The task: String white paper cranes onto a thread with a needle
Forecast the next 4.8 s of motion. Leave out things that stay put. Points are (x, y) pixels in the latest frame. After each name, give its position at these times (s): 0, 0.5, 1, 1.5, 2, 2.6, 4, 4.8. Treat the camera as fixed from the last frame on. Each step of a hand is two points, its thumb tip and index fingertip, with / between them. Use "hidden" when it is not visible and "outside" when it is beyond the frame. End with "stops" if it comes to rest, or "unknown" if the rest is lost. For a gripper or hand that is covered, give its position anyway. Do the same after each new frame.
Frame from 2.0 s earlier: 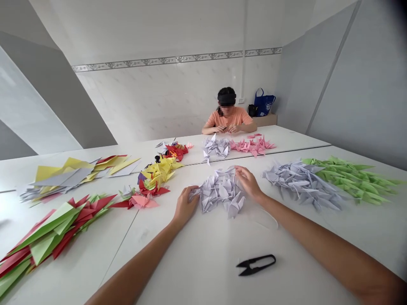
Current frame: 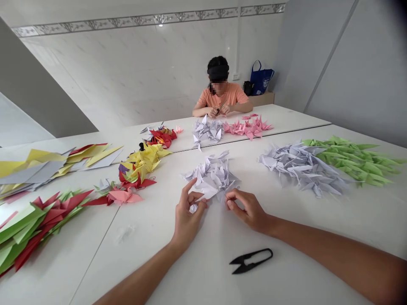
needle with white thread: (225, 200) (226, 199) (228, 198) (228, 198) (241, 179) (233, 192) (218, 203) (217, 207)
white paper crane: (205, 190) (208, 194) (195, 188) (195, 189) (230, 245) stops
white paper crane: hidden hidden hidden hidden (206, 200) (196, 188) (207, 196) (208, 198)
left hand: (204, 199)/(196, 180) (208, 201)/(210, 196) (200, 194)/(202, 206) (200, 196)/(199, 207) (203, 206)/(209, 201) (196, 188)/(193, 196) (208, 197)/(204, 202) (210, 197)/(206, 199)
right hand: (229, 201)/(230, 207) (229, 201)/(230, 200) (232, 199)/(232, 199) (230, 199)/(232, 203) (247, 179)/(241, 183) (238, 193)/(235, 197) (229, 206)/(221, 206) (226, 208)/(220, 212)

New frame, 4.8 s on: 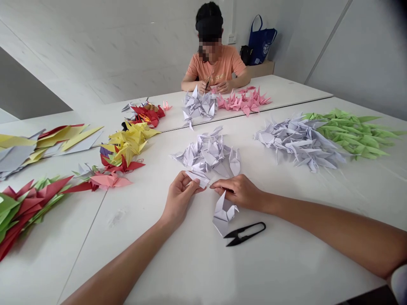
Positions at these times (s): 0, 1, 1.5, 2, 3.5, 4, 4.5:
white paper crane: (198, 179) (211, 185) (213, 185) (213, 188) (238, 149) (226, 149) (180, 201)
left hand: (201, 178)/(197, 181) (208, 193)/(209, 187) (208, 195)/(212, 189) (205, 194)/(211, 190) unknown
right hand: (218, 188)/(212, 192) (219, 188)/(218, 190) (219, 194)/(211, 178) (220, 192)/(208, 180) (239, 150)/(239, 147) (231, 147)/(230, 145) (219, 153)/(220, 159)

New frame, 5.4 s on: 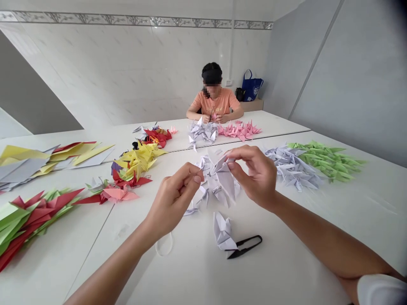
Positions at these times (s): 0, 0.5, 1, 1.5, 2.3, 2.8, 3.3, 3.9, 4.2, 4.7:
needle with white thread: (205, 172) (198, 176) (198, 176) hidden hidden hidden hidden hidden hidden (221, 190)
white paper crane: (224, 174) (208, 170) (210, 174) (215, 164) (215, 172) (208, 186) (209, 187) (208, 189) (208, 184) (229, 170)
left hand: (199, 176)/(200, 184) (201, 177)/(199, 182) (201, 177)/(200, 181) (197, 180)/(210, 187) (195, 184)/(206, 190) (200, 192)/(214, 180) (201, 189)/(202, 203) (206, 192)/(219, 198) (216, 194)/(218, 211) (215, 187)/(222, 196)
right hand: (228, 164)/(227, 161) (211, 178)/(210, 172) (209, 179)/(212, 177) (212, 171)/(214, 176) (220, 169)/(218, 169) (221, 185)/(216, 185) (224, 182)/(221, 182) (223, 190)/(218, 193) (216, 193)/(217, 187) (230, 157)/(231, 162)

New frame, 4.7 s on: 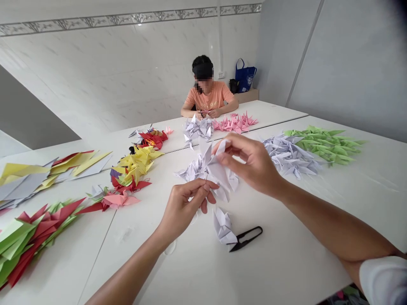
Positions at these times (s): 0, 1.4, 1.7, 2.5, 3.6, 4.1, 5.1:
needle with white thread: (215, 187) (198, 177) (198, 175) (202, 177) (196, 175) (195, 176) (193, 177)
white paper crane: (224, 228) (209, 167) (208, 160) (218, 160) (205, 161) (204, 169) (204, 174)
left hand: (209, 185)/(216, 193) (195, 175)/(197, 178) (193, 176)/(198, 179) (195, 181)/(202, 182) (193, 182)/(198, 178) (192, 180)/(195, 180) (199, 186)/(198, 172)
right hand: (217, 154)/(219, 159) (219, 170)/(222, 176) (222, 157)/(220, 165) (216, 163)/(218, 163) (215, 161)/(216, 165) (216, 163)/(216, 169) (216, 167)/(216, 174)

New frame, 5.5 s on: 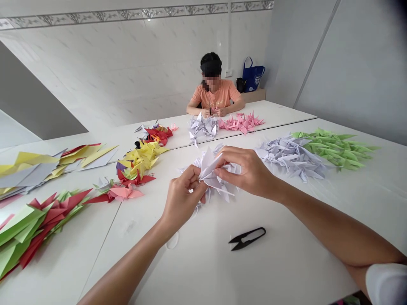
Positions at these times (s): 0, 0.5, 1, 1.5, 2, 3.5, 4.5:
needle with white thread: (231, 148) (283, 107) (272, 127) (260, 150) (219, 169) (226, 155) (218, 168)
white paper crane: (211, 169) (224, 193) (232, 197) (247, 207) (245, 209) stops
white paper crane: hidden hidden hidden hidden hidden (197, 182) (187, 164)
left hand: (208, 181)/(205, 185) (213, 193)/(216, 195) (205, 190)/(207, 190) (190, 176)/(193, 177) (197, 181)/(199, 180) (196, 181)/(196, 177) (191, 164)/(189, 172)
right hand: (218, 170)/(219, 176) (305, 95)/(318, 105) unknown

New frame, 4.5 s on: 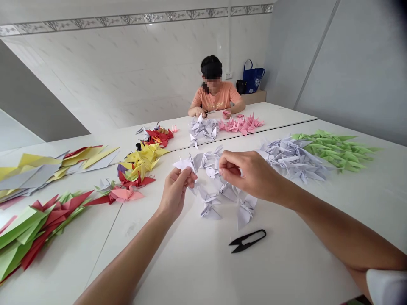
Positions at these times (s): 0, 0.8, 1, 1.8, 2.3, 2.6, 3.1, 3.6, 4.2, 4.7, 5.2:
needle with white thread: (218, 170) (214, 174) (213, 174) hidden hidden (181, 184) (187, 179) (24, 158) (146, 154) (188, 173) (186, 173)
white paper crane: (245, 210) (245, 210) (245, 210) (245, 210) (245, 210) (245, 210) (245, 210) (203, 221) (191, 245) (207, 230) (207, 230)
white paper crane: (210, 210) (210, 210) (210, 210) (210, 210) (210, 210) (210, 210) (210, 210) (198, 224) (179, 237) (194, 226) (194, 226)
white paper crane: (188, 166) (191, 168) (202, 166) (205, 188) (204, 192) (201, 182) (199, 178) (196, 204) (158, 246) (179, 234) (179, 234)
left hand: (192, 166)/(190, 174) (195, 170)/(195, 176) (198, 178)/(197, 179) (202, 199)/(201, 198) (199, 195)/(201, 201) (166, 208)/(182, 187) (180, 173)/(180, 177) (55, 147)/(62, 158) (144, 161)/(149, 169) (195, 179)/(188, 190) (198, 173)/(187, 180)
right hand: (224, 170)/(229, 175) (220, 178)/(224, 181) (217, 177)/(221, 182) (216, 185)/(217, 190) (217, 198)/(209, 179) (214, 181)/(210, 182) (214, 178)/(213, 181) (212, 198)/(211, 203) (201, 169)/(199, 172) (210, 163)/(213, 164) (203, 175)/(203, 173)

